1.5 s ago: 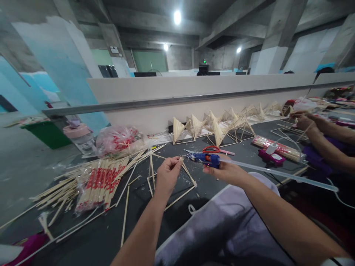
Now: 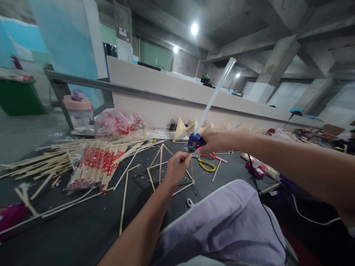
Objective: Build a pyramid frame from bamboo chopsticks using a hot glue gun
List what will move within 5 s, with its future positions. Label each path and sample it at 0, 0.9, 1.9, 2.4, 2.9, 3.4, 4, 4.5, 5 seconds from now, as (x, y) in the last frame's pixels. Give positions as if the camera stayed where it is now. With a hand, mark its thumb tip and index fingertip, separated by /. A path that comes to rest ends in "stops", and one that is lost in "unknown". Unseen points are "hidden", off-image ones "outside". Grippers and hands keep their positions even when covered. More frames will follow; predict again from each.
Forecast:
blue hot glue gun: (194, 142) (219, 148) (222, 153) (221, 153) (222, 153) (207, 165) (219, 170) stops
bamboo chopstick pyramid frame: (170, 172) (184, 169) (191, 170) (191, 171) (191, 171) (189, 168) stops
right hand: (198, 153)/(205, 148) (216, 154)/(215, 161) (217, 160)/(211, 163) (216, 160)/(209, 162) (216, 161)/(210, 161) (209, 175)/(208, 164) (194, 154)/(189, 152) (190, 155)/(185, 151) (192, 156)/(187, 150)

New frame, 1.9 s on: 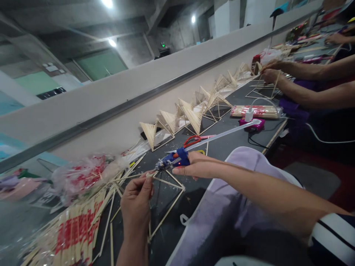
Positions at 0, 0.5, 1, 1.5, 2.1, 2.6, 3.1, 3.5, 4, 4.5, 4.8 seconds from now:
blue hot glue gun: (176, 159) (175, 160) (174, 161) (186, 166) (202, 163) stops
bamboo chopstick pyramid frame: (158, 198) (157, 200) (157, 201) (151, 200) (153, 198) (156, 196) (155, 199) (153, 199) (150, 201) stops
right hand: (173, 174)/(178, 172) (172, 175)/(175, 172) (172, 176)/(173, 173) (195, 174)/(189, 162) (154, 174)/(148, 174) (153, 176)/(143, 175) (153, 177)/(144, 173) (153, 182)/(143, 175) (153, 183)/(143, 178) (148, 180)/(140, 178) (147, 179)/(142, 177)

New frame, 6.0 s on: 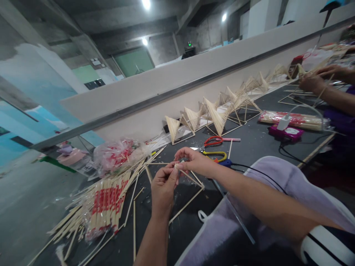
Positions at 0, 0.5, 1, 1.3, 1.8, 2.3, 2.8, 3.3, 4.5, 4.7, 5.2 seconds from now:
bamboo chopstick pyramid frame: (176, 187) (177, 187) (176, 187) (176, 187) (176, 187) (176, 188) (176, 188) (174, 188) (173, 189) (172, 191) (164, 197)
right hand: (177, 167)/(176, 158) (178, 167)/(176, 159) (182, 170)/(177, 159) (181, 167)/(179, 162) (191, 150)/(194, 158) (185, 160)/(186, 164) (180, 165)/(179, 165) (179, 170)/(173, 167) (177, 170)/(174, 166) (177, 170)/(173, 166) (176, 173)/(175, 167)

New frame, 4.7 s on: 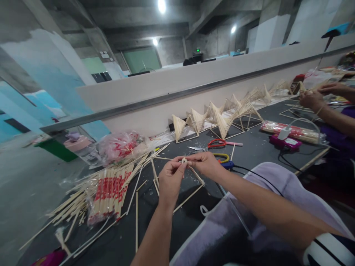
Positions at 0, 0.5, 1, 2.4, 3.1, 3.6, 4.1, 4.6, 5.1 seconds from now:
bamboo chopstick pyramid frame: (180, 182) (172, 187) (172, 188) (165, 210) (170, 203) (170, 201) (171, 199) stops
left hand: (185, 165)/(185, 167) (183, 167)/(184, 169) (187, 171)/(188, 173) (187, 221)/(187, 179) (192, 201)/(194, 178) (186, 186)/(191, 178) (185, 183)/(190, 177) stops
right hand: (186, 163)/(182, 160) (185, 166)/(183, 161) (189, 170)/(187, 165) (194, 175)/(190, 169) (192, 171)/(189, 166) (192, 171)/(187, 166) (192, 173)/(186, 167) (188, 174)/(184, 167) (187, 175)/(184, 169)

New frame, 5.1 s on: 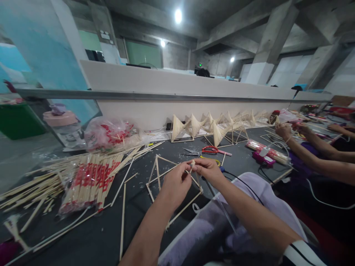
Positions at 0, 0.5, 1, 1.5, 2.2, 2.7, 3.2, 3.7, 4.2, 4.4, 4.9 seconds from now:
left hand: (189, 175)/(194, 172) (188, 175)/(191, 169) (189, 173)/(192, 164) (191, 171)/(191, 163) (168, 152)/(168, 150) (167, 157)/(166, 159) (155, 155)/(156, 157) (155, 154)/(157, 156) (155, 154)/(157, 154) (155, 154)/(157, 154) (151, 152)/(157, 153)
right hand: (193, 168)/(188, 164) (192, 168)/(187, 161) (192, 168)/(188, 159) (193, 167)/(188, 163) (197, 168)/(193, 167) (200, 160)/(197, 160) (191, 160)/(187, 160) stops

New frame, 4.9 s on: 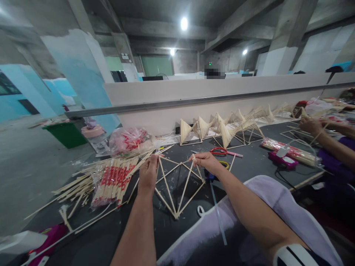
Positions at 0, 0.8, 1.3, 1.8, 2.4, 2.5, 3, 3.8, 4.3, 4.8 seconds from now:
left hand: (155, 157)/(162, 157) (148, 157)/(159, 156) (170, 163)/(171, 160) (194, 168)/(192, 160) (194, 168)/(194, 162) (194, 169)/(194, 162) (192, 169)/(194, 160) (190, 167)/(192, 158) stops
right hand: (193, 160)/(189, 161) (194, 161)/(189, 161) (193, 160)/(189, 161) (193, 161)/(189, 161) (195, 162)/(188, 159) (195, 163)/(188, 159) (194, 162)/(187, 157) (194, 164)/(187, 154) (193, 165)/(187, 156) (193, 165)/(186, 157)

